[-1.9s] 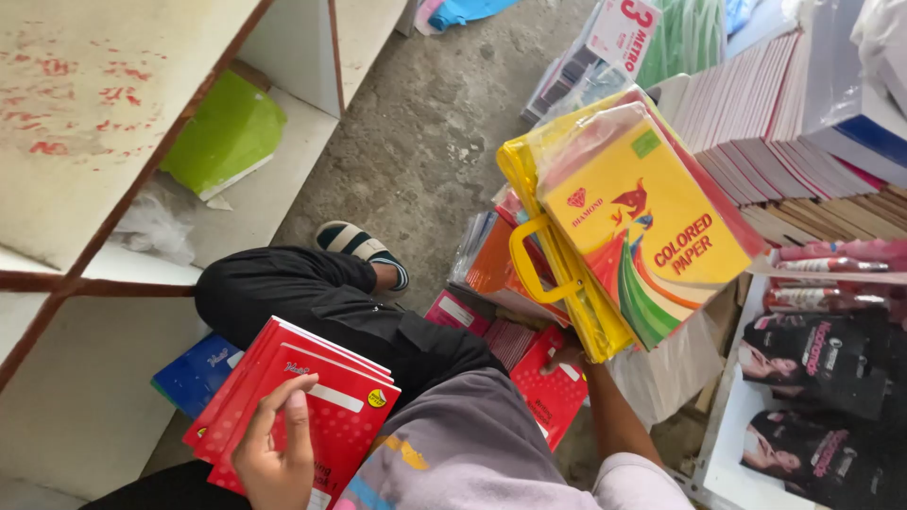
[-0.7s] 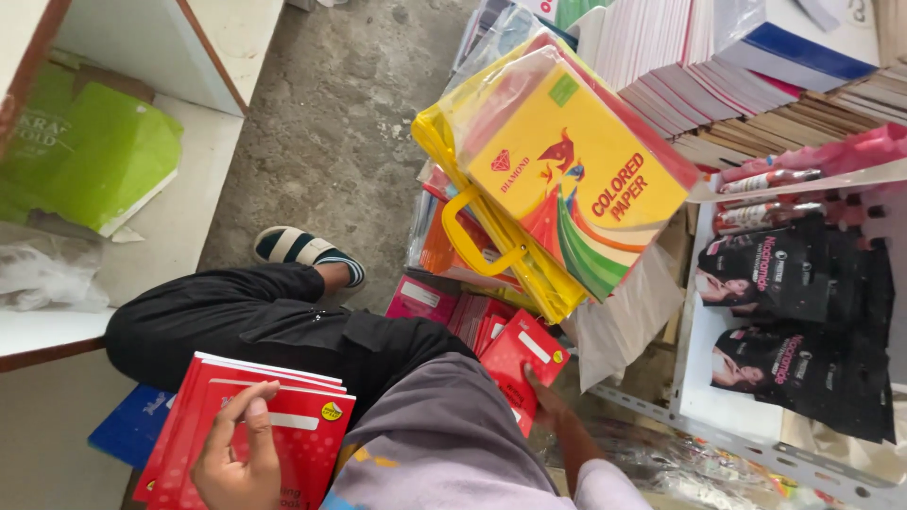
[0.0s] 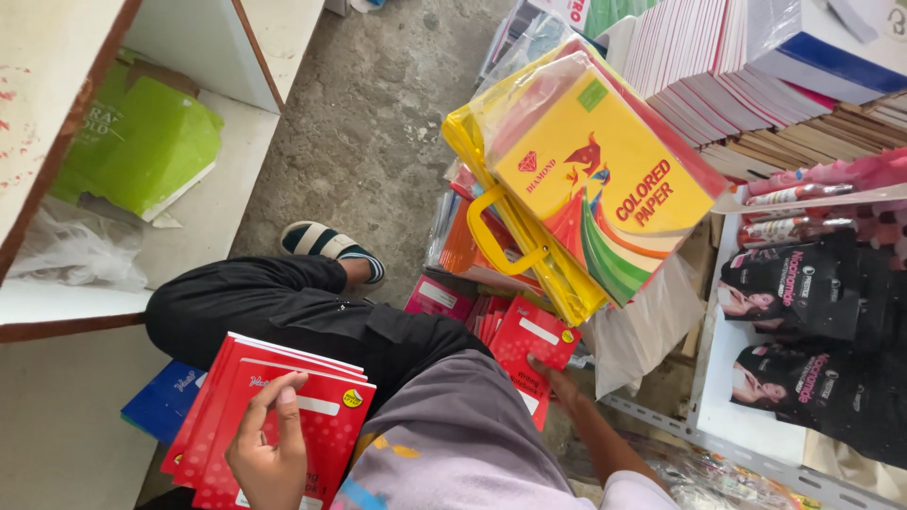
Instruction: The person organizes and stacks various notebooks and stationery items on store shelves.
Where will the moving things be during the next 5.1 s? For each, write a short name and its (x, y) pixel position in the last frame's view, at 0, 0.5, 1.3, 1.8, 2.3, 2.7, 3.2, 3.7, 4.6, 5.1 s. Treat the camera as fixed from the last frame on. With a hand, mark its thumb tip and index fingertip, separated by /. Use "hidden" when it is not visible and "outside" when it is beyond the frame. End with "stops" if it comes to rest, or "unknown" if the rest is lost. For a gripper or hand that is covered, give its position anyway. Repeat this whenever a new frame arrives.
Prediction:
stack of red writing notebooks: (274, 425) (260, 449) outside outside outside outside outside stops
red writing notebook bundle: (530, 354) (522, 351) (443, 428) outside outside outside outside outside stops
left hand: (293, 395)/(291, 378) (293, 395)/(298, 380) (239, 475)/(274, 443) outside outside outside outside outside outside outside
right hand: (533, 354)/(530, 357) (522, 376)/(526, 361) (478, 464)/(489, 378) outside outside outside outside outside outside unknown

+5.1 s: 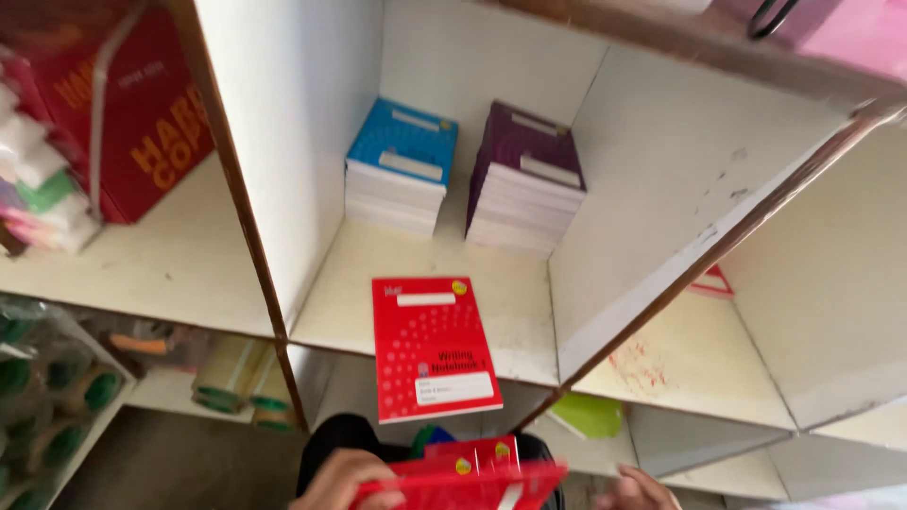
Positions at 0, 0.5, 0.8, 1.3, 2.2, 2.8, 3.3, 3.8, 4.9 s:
red writing notebook bundle: (434, 347) (434, 347) (415, 258) (464, 245) (472, 228) hidden hidden hidden hidden
red writing notebook bundle: (461, 484) (443, 378) (429, 364) (465, 329) (464, 301) (629, 333) (776, 361) (707, 275) (706, 269)
left hand: (395, 490)/(384, 475) (398, 407)/(375, 406) (382, 396)/(382, 379) (408, 313)/(405, 293) (419, 305)/(410, 294) unknown

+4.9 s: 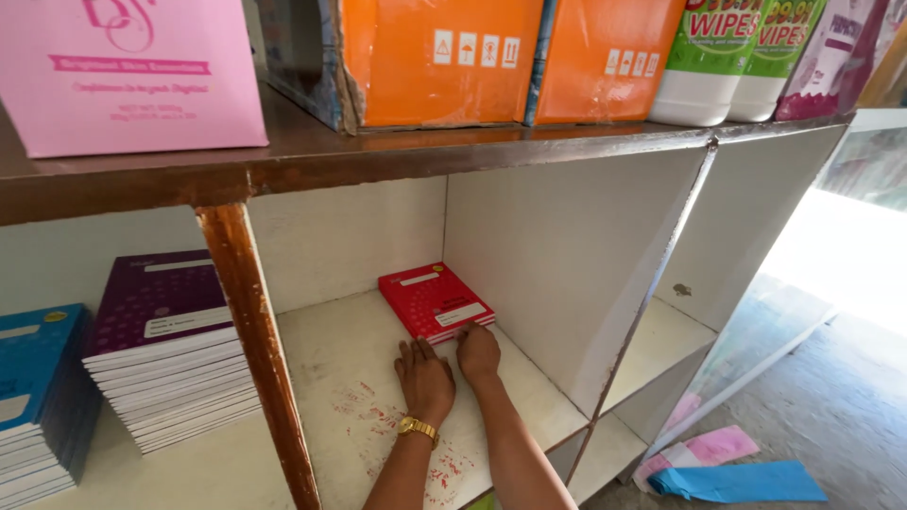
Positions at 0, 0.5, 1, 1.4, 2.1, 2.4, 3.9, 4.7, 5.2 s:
red writing notebook bundle: (435, 300) (435, 304) (431, 304) (435, 303) (433, 302) (428, 323) stops
left hand: (442, 360)/(419, 337) (433, 364)/(418, 341) (428, 367)/(415, 356) (438, 365)/(428, 355) (440, 369)/(421, 339) (464, 381)/(451, 351) outside outside outside
right hand: (460, 333)/(463, 332) (467, 333)/(471, 333) (468, 334)/(473, 332) (469, 338)/(472, 335) (474, 338)/(476, 333) (477, 338)/(478, 336) outside outside outside

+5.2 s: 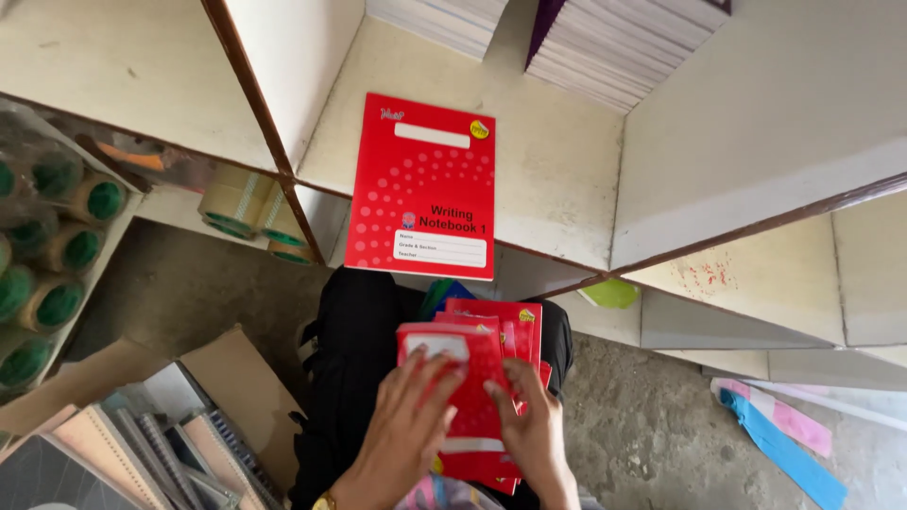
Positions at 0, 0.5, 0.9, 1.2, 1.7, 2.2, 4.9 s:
red writing notebook bundle: (424, 187) (424, 187) (424, 187) (423, 132) (602, 230) (545, 143) hidden
red writing notebook bundle: (453, 397) (437, 340) (415, 238) (409, 251) (521, 281) (515, 200) (768, 274)
left hand: (444, 409)/(445, 369) (355, 353)/(344, 343) (364, 289)/(344, 290) (368, 292)/(364, 257) (437, 302)/(438, 271) (453, 209)/(451, 184) (720, 290)/(715, 277)
right hand: (493, 384)/(512, 364) (607, 393)/(647, 351) (515, 315)/(509, 298) (477, 288)/(463, 274) (558, 309)/(580, 281) (552, 231)/(561, 202) (737, 320)/(721, 314)

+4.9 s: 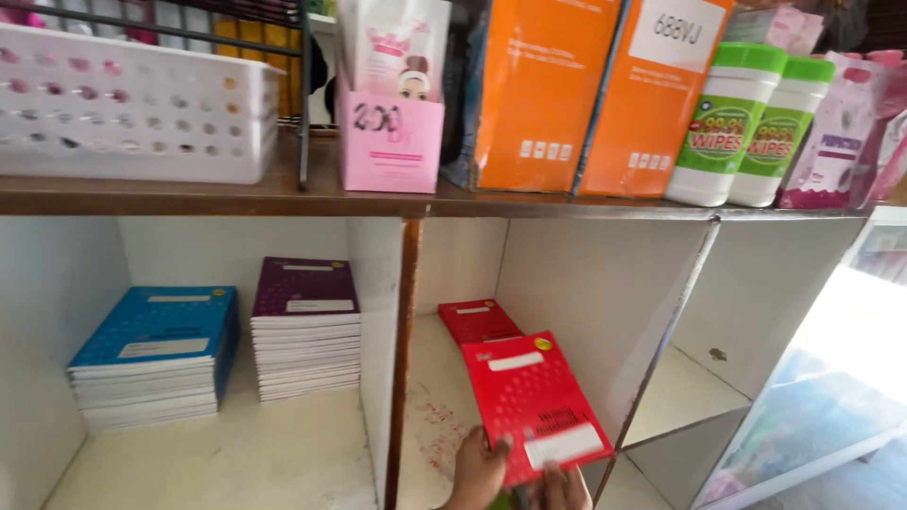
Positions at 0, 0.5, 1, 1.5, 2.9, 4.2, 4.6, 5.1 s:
red writing notebook bundle: (533, 404) (498, 316) (495, 308) (495, 309) (494, 309) (491, 316) stops
left hand: (508, 438)/(505, 430) (490, 343)/(483, 343) (481, 345)/(472, 328) (480, 344)/(474, 330) (480, 358)/(474, 336) outside outside outside
right hand: (547, 451)/(541, 454) (513, 335)/(507, 342) (507, 328)/(498, 335) (526, 343)/(530, 338) (520, 348)/(526, 346) outside outside outside

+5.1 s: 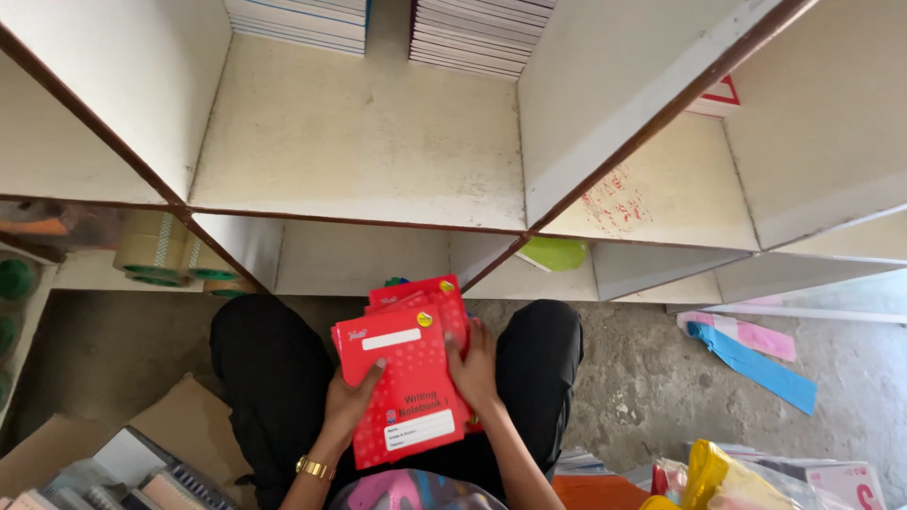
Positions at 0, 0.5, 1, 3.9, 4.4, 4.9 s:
stack of red writing notebooks: (442, 333) (421, 318) (426, 317) (408, 313) stops
red writing notebook bundle: (400, 385) (408, 398) (416, 395) (388, 196) stops
left hand: (382, 363)/(381, 357) (377, 382)/(352, 360) (379, 406)/(362, 398) unknown
right hand: (453, 337)/(476, 319) (458, 361)/(463, 346) (459, 360)/(466, 343) unknown

